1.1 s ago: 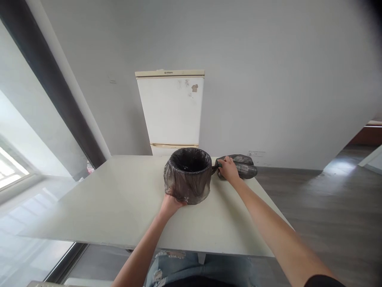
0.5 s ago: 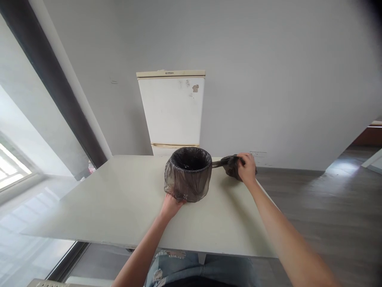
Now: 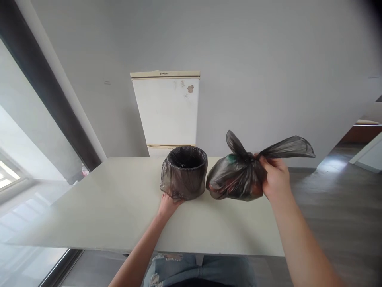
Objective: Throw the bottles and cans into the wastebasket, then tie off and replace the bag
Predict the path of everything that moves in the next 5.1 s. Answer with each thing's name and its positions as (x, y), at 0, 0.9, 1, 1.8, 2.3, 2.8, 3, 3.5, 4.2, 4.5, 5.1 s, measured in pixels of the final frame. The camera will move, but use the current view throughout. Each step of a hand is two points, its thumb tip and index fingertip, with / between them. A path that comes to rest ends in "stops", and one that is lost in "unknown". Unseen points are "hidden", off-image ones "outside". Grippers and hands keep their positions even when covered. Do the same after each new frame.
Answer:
black plastic trash bag: (239, 175) (216, 205) (216, 203) (210, 211) (205, 213) (206, 213) (207, 213) (204, 208) stops
left hand: (180, 199)/(176, 183) (207, 185)/(210, 188) (204, 184)/(208, 188) (196, 188)/(200, 189) (201, 191)/(203, 192) (192, 187)/(195, 192) (192, 187)/(195, 190) (178, 179)/(180, 185) (181, 180)/(182, 181) (169, 178)/(173, 178) (173, 179)/(176, 180)
right hand: (259, 156)/(259, 155) (213, 181)/(212, 182) (216, 180)/(212, 176) (206, 190)/(205, 188) (207, 191)/(205, 193) (212, 188)/(212, 192) (209, 191)/(207, 189) (220, 182)/(220, 186) (209, 191)/(206, 192) (226, 177)/(224, 182) (221, 184)/(220, 188)

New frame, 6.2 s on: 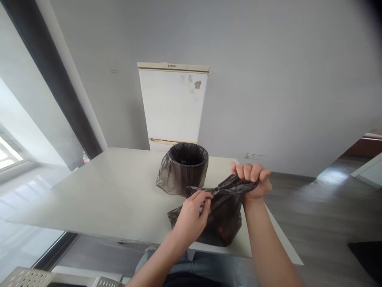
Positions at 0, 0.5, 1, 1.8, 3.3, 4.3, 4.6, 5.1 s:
black plastic trash bag: (218, 214) (217, 217) (217, 217) (208, 216) stops
clear bottle with teal cap: hidden (203, 214) (196, 202) (128, 178) (122, 166) (130, 171) (122, 166) (123, 166)
left hand: (208, 200)/(215, 200) (202, 216)/(201, 210) (192, 217)/(186, 197) (123, 178)/(131, 166) (133, 176)/(123, 173) (136, 177)/(128, 174) (133, 176)/(123, 175) (132, 177)/(114, 176)
right hand: (269, 167)/(253, 181) (261, 186)/(247, 195) (252, 185)/(245, 195) (238, 184)/(236, 194) stops

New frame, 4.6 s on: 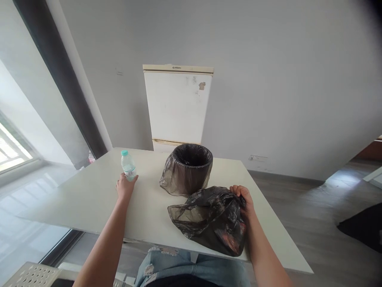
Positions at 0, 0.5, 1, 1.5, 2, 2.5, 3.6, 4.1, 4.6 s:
black plastic trash bag: (212, 219) (212, 218) (219, 219) (223, 219) (220, 219) (228, 222) (213, 218) stops
clear bottle with teal cap: hidden hidden hidden hidden (204, 201) (212, 204) hidden (113, 182) (113, 182)
left hand: (137, 176)/(128, 175) (137, 177)/(119, 176) (206, 208)/(214, 209) (211, 205)/(216, 203) (197, 208)/(200, 196) (205, 213)/(206, 199) unknown
right hand: (241, 189)/(240, 198) (242, 189)/(241, 198) (265, 191)/(254, 200) (270, 195)/(258, 202) (265, 192)/(255, 201) (263, 184)/(254, 193) stops

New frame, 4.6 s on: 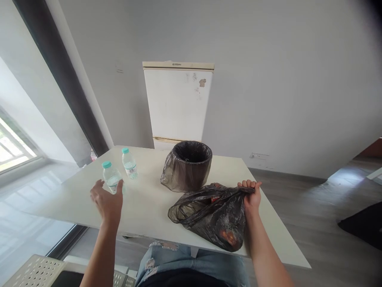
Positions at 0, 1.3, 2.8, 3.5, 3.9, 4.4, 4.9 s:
orange soda can: hidden (218, 200) (180, 192) (147, 175) (146, 172) stops
left hand: (122, 181)/(102, 179) (215, 200)/(224, 192) (175, 208)/(170, 181) (153, 182)/(141, 174) (153, 179)/(144, 174) (153, 176)/(143, 170) (155, 179)/(143, 173)

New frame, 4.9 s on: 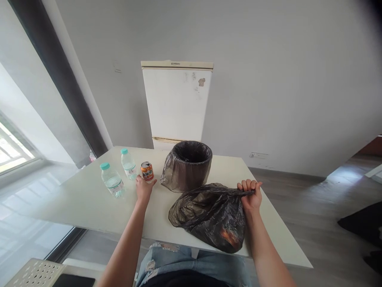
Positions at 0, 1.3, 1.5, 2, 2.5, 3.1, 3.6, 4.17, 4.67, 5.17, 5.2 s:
black plastic trash bag: (212, 216) (222, 217) (223, 219) (223, 221) (228, 227) (221, 227) stops
orange soda can: hidden hidden hidden (236, 233) (217, 206) (179, 183) (134, 187) (136, 189) stops
left hand: (155, 179)/(143, 174) (222, 219)/(229, 222) (227, 222)/(232, 215) (243, 244)/(242, 212) (221, 218)/(217, 193) (175, 189)/(170, 179) (146, 191)/(131, 186) (146, 193)/(135, 191) (147, 192)/(134, 190) (185, 212)/(182, 203) (187, 215)/(185, 206)

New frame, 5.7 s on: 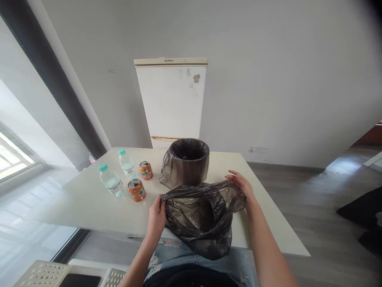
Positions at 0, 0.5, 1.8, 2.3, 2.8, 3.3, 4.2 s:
black plastic trash bag: (202, 217) (197, 210) (209, 205) (212, 210) (224, 207) (190, 209) (190, 206)
left hand: (164, 199)/(167, 200) (157, 198)/(161, 198) (164, 200)/(163, 190) (251, 249)/(236, 206) (212, 219)/(210, 198) (243, 237)/(238, 200) (228, 216)/(224, 202)
right hand: (236, 177)/(228, 173) (220, 185)/(224, 185) (245, 185)/(246, 185) (252, 192)/(253, 195) (254, 205)/(253, 203) (229, 208)/(225, 206) (245, 210)/(242, 211)

